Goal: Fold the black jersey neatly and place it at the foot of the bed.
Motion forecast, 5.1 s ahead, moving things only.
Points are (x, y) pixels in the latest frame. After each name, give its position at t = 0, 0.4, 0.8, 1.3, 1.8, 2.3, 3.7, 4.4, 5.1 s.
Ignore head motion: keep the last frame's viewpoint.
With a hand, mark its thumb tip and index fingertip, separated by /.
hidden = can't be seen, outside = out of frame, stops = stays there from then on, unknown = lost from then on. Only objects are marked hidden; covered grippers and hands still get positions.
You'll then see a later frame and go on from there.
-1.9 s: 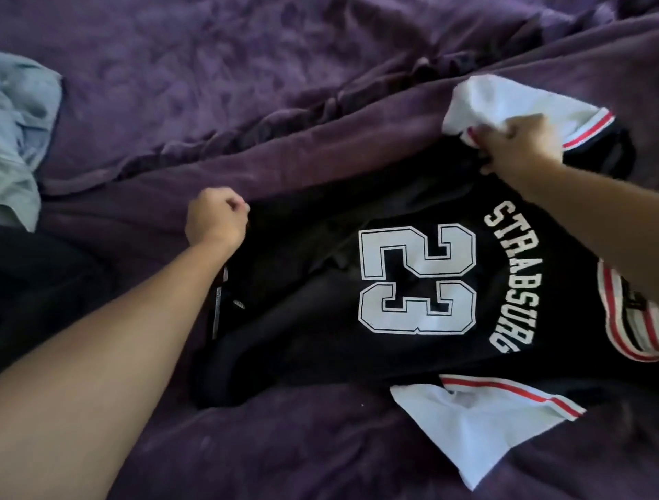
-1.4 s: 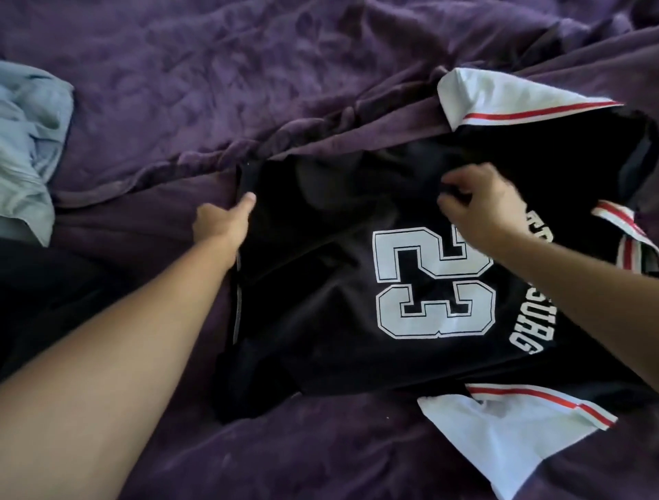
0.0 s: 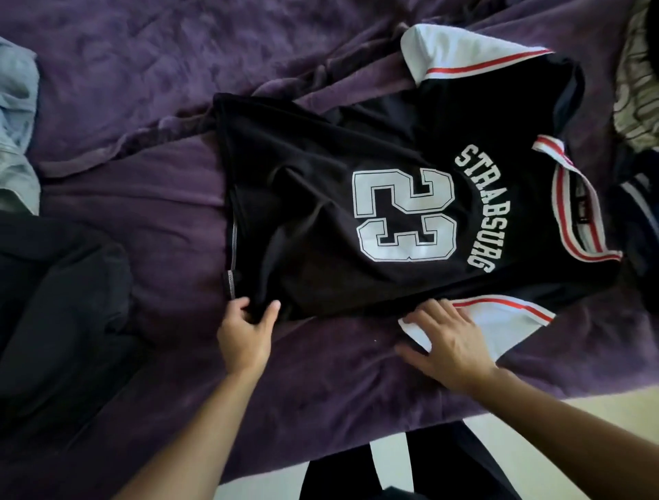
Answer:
black number 23 jersey with white sleeves: (407, 211) (414, 231) (431, 252) (417, 241) (433, 256) (427, 226) (412, 165) (462, 143) (445, 154)
left hand: (271, 302)/(253, 304) (205, 315)/(206, 321) (288, 370)/(286, 357) (316, 351)/(315, 337) (294, 382)/(295, 364) (246, 346)/(256, 324) (367, 132)/(363, 128) outside (418, 114)/(434, 102)
right hand: (401, 348)/(411, 323) (518, 326)/(514, 329) (547, 385)/(528, 392) (543, 342)/(521, 313) (588, 373)/(580, 370) (599, 203)/(595, 220) (462, 34)/(476, 23) (524, 18)/outside (574, 93)/(547, 99)

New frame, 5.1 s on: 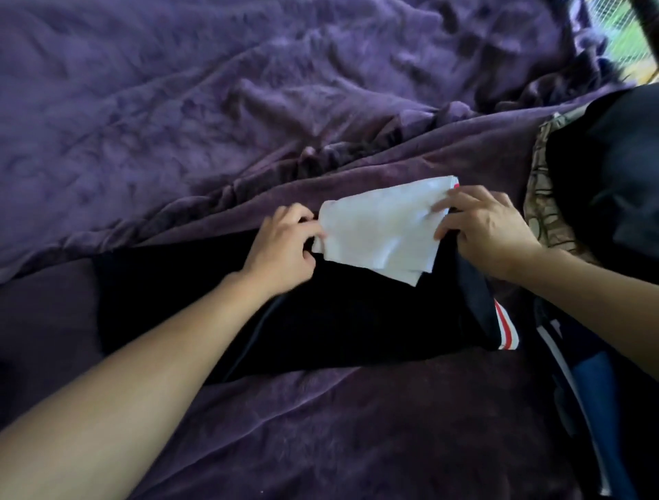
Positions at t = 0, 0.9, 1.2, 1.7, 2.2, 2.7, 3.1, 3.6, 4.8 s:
black number 23 jersey with white sleeves: (329, 294) (233, 335) (169, 349) (195, 326) outside (63, 353) (110, 351) (294, 417) outside
left hand: (302, 252)/(322, 237) (204, 342)/(206, 320) (154, 367)/(156, 345) (224, 360)/(224, 336) (69, 390)/(79, 378) (71, 318)/(45, 295) (146, 288)/(133, 254) (275, 336)/(268, 303) (616, 219)/(637, 152)
right hand: (466, 237)/(440, 238) (324, 232)/(344, 202) (185, 295)/(212, 272) (287, 289)/(302, 276) (71, 313)/(83, 294) (166, 308)/(194, 268) (180, 328)/(184, 283) (349, 379)/(341, 314) outside

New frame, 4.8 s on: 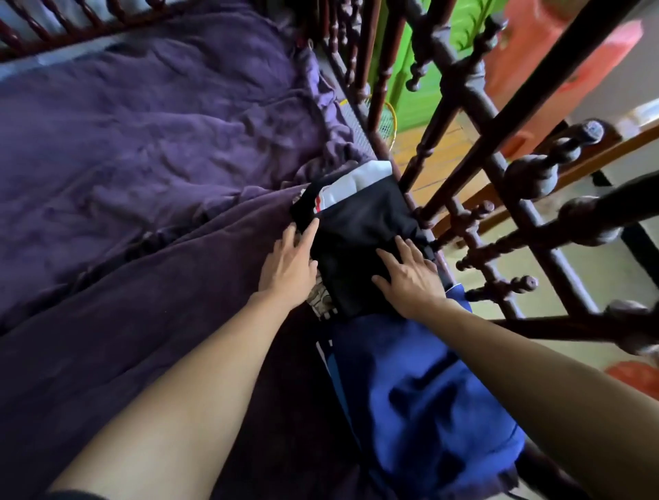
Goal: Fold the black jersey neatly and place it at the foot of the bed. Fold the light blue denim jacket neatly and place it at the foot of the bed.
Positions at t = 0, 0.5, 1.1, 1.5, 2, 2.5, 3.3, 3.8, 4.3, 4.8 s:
left hand: (314, 261)/(311, 219) (145, 497)/(151, 478) unknown
right hand: (375, 276)/(381, 247) (224, 417)/(221, 400) unknown

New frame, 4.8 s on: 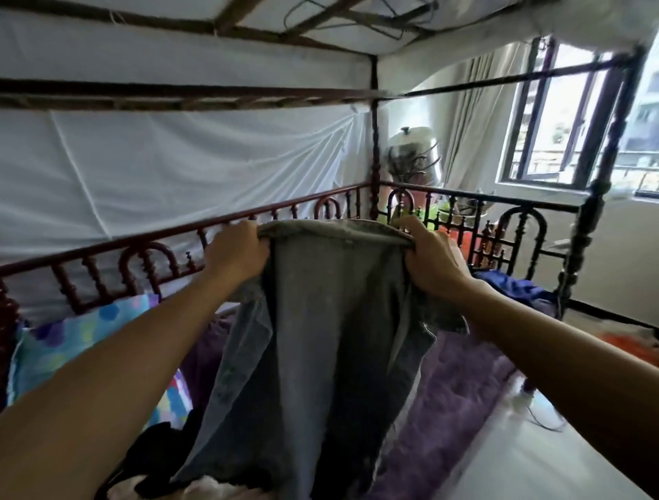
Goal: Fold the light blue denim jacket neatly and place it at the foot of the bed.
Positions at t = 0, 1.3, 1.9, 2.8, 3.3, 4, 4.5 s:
light blue sleeveless denim jacket: (324, 350) (391, 279) (409, 307) (432, 343) (429, 350) (418, 360) (419, 354)
left hand: (262, 234)/(260, 235) (352, 208)/(349, 202) (401, 237)/(395, 243) (418, 324)/(416, 327) (373, 355)/(366, 355) (344, 344)/(336, 349) (377, 362)/(377, 354)
right hand: (408, 248)/(393, 223) (439, 236)/(431, 232) (451, 254)/(440, 246) (453, 309)/(446, 306) (418, 324)/(418, 326) (385, 309)/(382, 303) (401, 318)/(401, 320)

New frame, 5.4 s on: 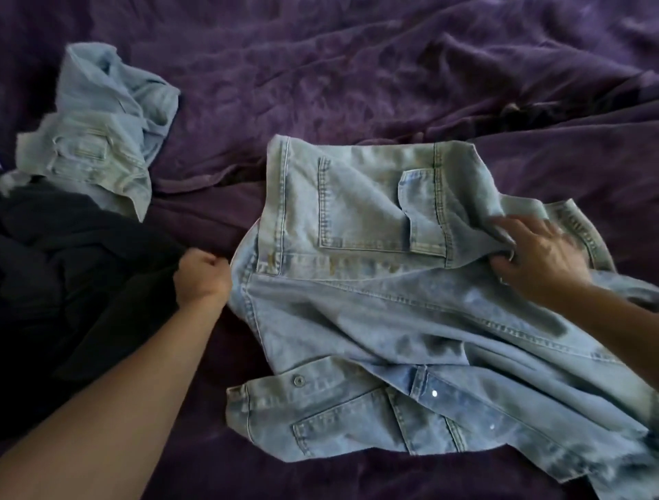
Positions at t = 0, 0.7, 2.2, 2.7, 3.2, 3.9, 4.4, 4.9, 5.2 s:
light blue sleeveless denim jacket: (432, 309) (418, 316) (426, 301) (437, 276) (438, 266) (434, 285) (424, 275) (416, 273) (420, 269)
left hand: (218, 262)/(220, 265) (256, 214)/(246, 215) (306, 431)/(292, 417) (278, 244)/(263, 237) (332, 351)/(316, 350) (272, 357)/(263, 365) (219, 328)/(216, 342) (358, 292)/(361, 274) (365, 296)/(367, 276)
right hand: (493, 259)/(492, 219) (498, 252)/(505, 264) (504, 474)/(502, 448) (592, 274)/(604, 268) (484, 390)/(492, 348) (485, 365)/(484, 338) (576, 299)/(579, 287) (539, 248)/(554, 251) (562, 202)/(577, 180)

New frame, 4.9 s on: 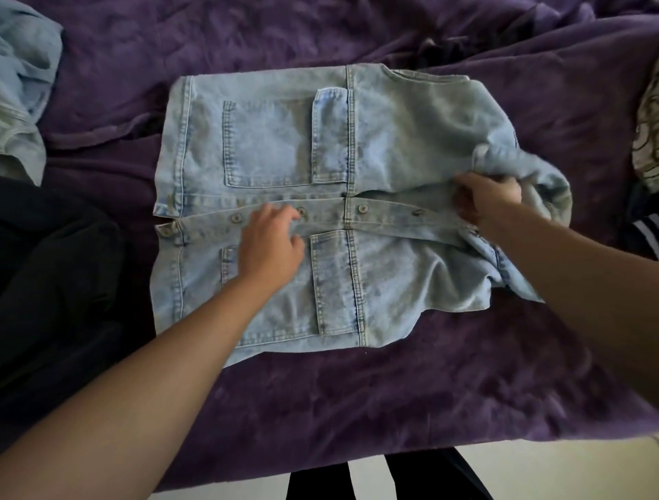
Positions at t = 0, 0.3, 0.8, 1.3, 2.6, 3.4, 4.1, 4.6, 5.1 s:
light blue sleeveless denim jacket: (348, 211) (351, 207) (359, 200) (353, 206) (371, 220) (363, 225) (369, 145) (371, 149) (374, 228)
left hand: (293, 235)/(294, 217) (303, 241)/(303, 221) (341, 194)/(334, 172) (380, 239)/(382, 209) (365, 279)/(369, 242) (232, 346)/(248, 309) (158, 76)/(157, 63) (240, 219)/(249, 167) (235, 301)/(250, 257)
right hand: (454, 177)/(467, 179) (469, 129)/(481, 108) (532, 104)/(531, 129) (497, 235)/(517, 217) (510, 353)/(530, 359) (490, 359)/(474, 329) (538, 89)/(542, 78) (457, 234)/(455, 174) (504, 276)/(486, 238)

